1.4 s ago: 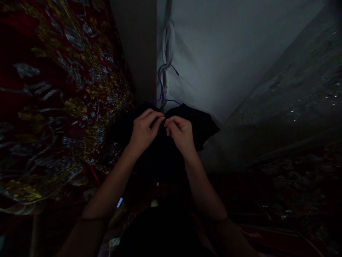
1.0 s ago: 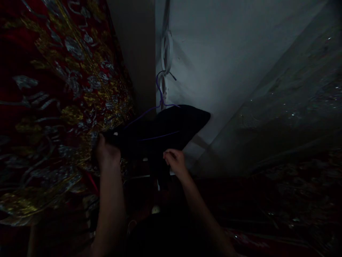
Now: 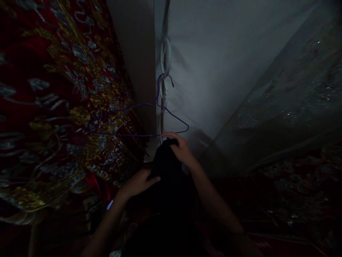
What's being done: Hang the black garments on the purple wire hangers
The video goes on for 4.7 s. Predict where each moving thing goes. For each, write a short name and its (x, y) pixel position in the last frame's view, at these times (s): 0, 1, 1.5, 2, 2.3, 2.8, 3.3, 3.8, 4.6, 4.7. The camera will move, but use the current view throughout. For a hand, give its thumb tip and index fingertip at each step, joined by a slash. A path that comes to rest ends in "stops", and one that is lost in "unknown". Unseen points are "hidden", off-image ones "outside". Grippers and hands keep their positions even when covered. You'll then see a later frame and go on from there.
black short-sleeved garment: (170, 175) (167, 154) (170, 154) (174, 148) (152, 160) (159, 175) (164, 157) (157, 149) stops
purple wire hanger: (156, 109) (164, 107) (160, 108) (159, 100) (134, 141) (170, 127) (170, 105) stops
left hand: (160, 175)/(155, 181) (139, 127)/(144, 122) (137, 117)/(138, 115) (137, 115)/(141, 111) (143, 120)/(142, 120) (171, 140)/(174, 133) (131, 148)/(126, 143) (141, 154)/(137, 151) (138, 164)/(120, 161) (151, 170)/(141, 163)
right hand: (168, 146)/(161, 142) (206, 128)/(205, 118) unknown

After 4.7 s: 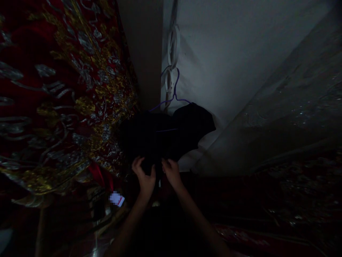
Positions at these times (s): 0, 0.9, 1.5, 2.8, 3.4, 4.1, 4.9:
black short-sleeved garment: (160, 143) (166, 144) (183, 146) (170, 147) (180, 175) (167, 155) (178, 143)
left hand: (153, 164)/(143, 157) (168, 169)/(169, 169) (180, 132)/(184, 130) (140, 145)/(140, 147) (176, 161)/(176, 153) (136, 139)/(141, 139) (140, 112)/(139, 109)
right hand: (162, 159)/(164, 168) (181, 139)/(181, 147) (189, 129)/(188, 140) (177, 157)/(180, 166) (180, 160)/(172, 158) (189, 127)/(195, 136) (217, 115)/(215, 121)

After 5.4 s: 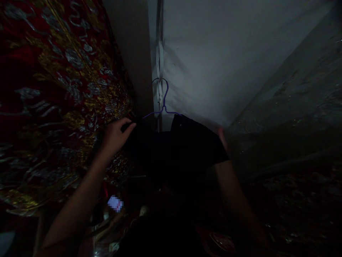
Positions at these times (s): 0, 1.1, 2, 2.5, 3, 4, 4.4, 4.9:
black short-sleeved garment: (171, 157) (143, 184) (165, 158) (165, 153) (162, 149) (157, 147) stops
purple wire hanger: (164, 112) (137, 154) (158, 111) stops
left hand: (136, 123)/(135, 120) (137, 159)/(140, 163) (157, 157)/(159, 157) (151, 146)/(151, 148) (146, 148)/(146, 146) (155, 173)/(156, 168) (167, 179)/(171, 178) (166, 178)/(167, 179)
right hand: (195, 138)/(198, 146) (181, 153)/(181, 141) (216, 128)/(213, 129) (207, 132)/(202, 132) (205, 141)/(209, 137) (165, 174)/(163, 182) (172, 177)/(170, 186) (166, 174)/(169, 181)

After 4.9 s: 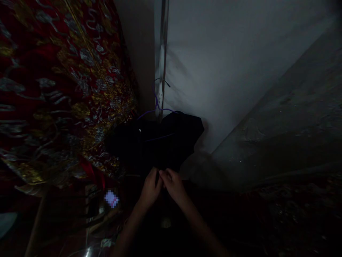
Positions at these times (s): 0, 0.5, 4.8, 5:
black short-sleeved garment: (156, 146) (154, 144) (149, 144) (148, 139)
left hand: (161, 176)/(162, 177) (156, 169)/(158, 170) (143, 122)/(146, 123) unknown
right hand: (161, 171)/(163, 179) (156, 164)/(158, 168) (156, 137)/(157, 144) (154, 152)/(156, 158)

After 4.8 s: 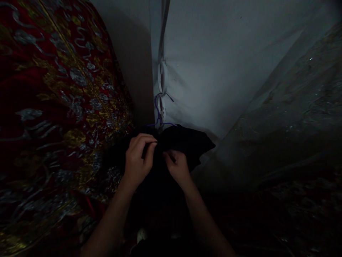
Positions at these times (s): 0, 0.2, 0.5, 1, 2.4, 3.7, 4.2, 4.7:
black short-sleeved garment: (159, 164) (153, 156) (162, 166) (171, 206) (165, 182) (174, 176) (175, 182) (179, 167)
right hand: (163, 154)/(165, 161) (163, 170)/(166, 176) (170, 188)/(174, 194) (175, 196)/(178, 202) (191, 149)/(195, 155) (206, 133)/(213, 145) unknown

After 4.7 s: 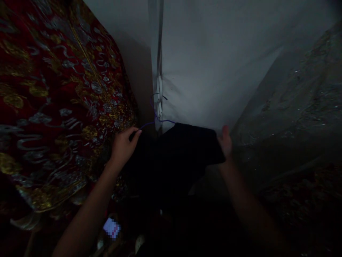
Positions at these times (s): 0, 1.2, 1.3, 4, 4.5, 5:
black short-sleeved garment: (171, 161) (170, 172) (164, 171) (160, 163) (159, 164) (160, 161)
purple wire hanger: (157, 121) (165, 123) stops
left hand: (140, 131)/(140, 131) (121, 169)/(138, 163) (123, 173)/(133, 169) unknown
right hand: (222, 122)/(198, 128) (222, 131)/(214, 134) (213, 130)/(207, 134) (160, 189)/(162, 202) (166, 187)/(168, 204) (160, 182)/(162, 195)

